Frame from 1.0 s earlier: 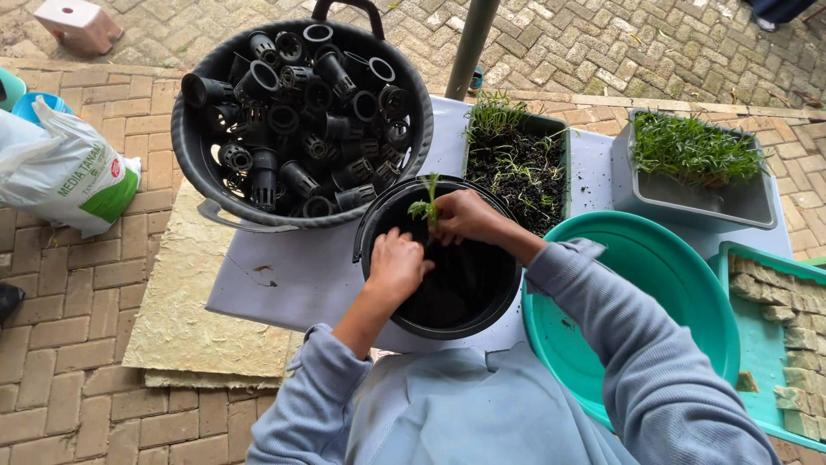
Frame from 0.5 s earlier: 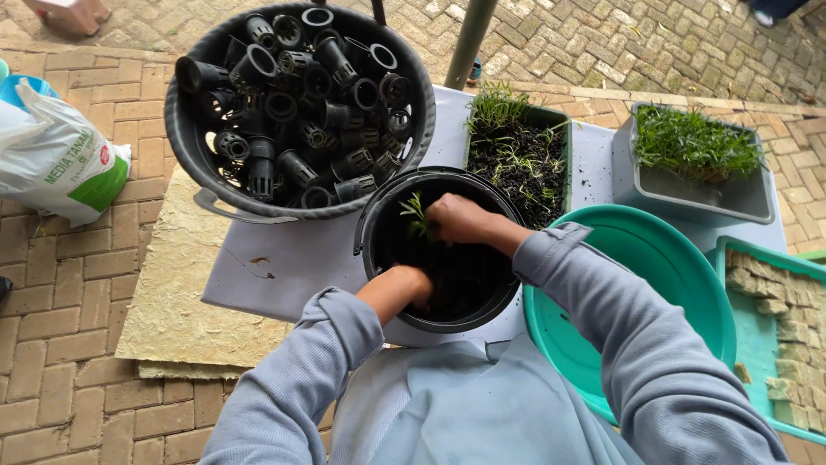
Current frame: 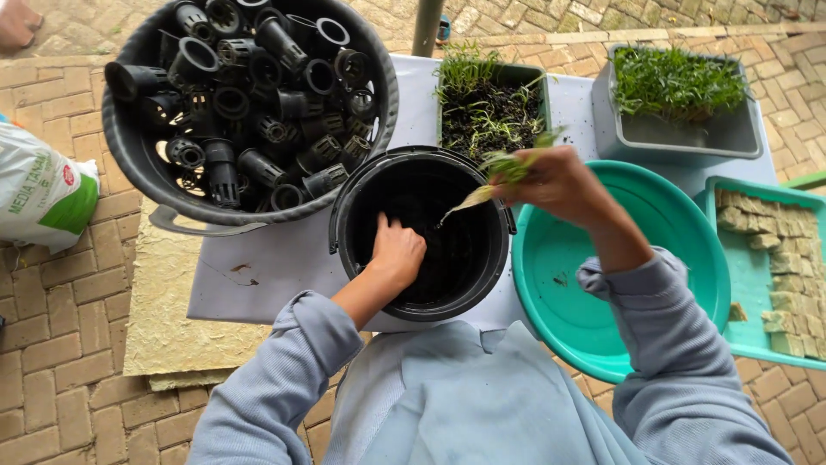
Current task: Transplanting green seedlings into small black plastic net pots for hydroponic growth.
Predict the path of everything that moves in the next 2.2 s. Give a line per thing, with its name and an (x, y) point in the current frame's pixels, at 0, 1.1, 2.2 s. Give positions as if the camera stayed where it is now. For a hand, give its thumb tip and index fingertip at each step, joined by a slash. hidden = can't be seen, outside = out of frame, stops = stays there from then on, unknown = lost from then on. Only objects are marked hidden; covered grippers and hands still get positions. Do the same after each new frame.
green seedling bunch with roots: (503, 176) (584, 241) (596, 243)
left hand: (408, 258)/(405, 254) (548, 318)/(546, 301) (547, 280)/(548, 273)
right hand: (498, 194)/(494, 181) (573, 256)/(572, 253) (598, 259)/(593, 256)

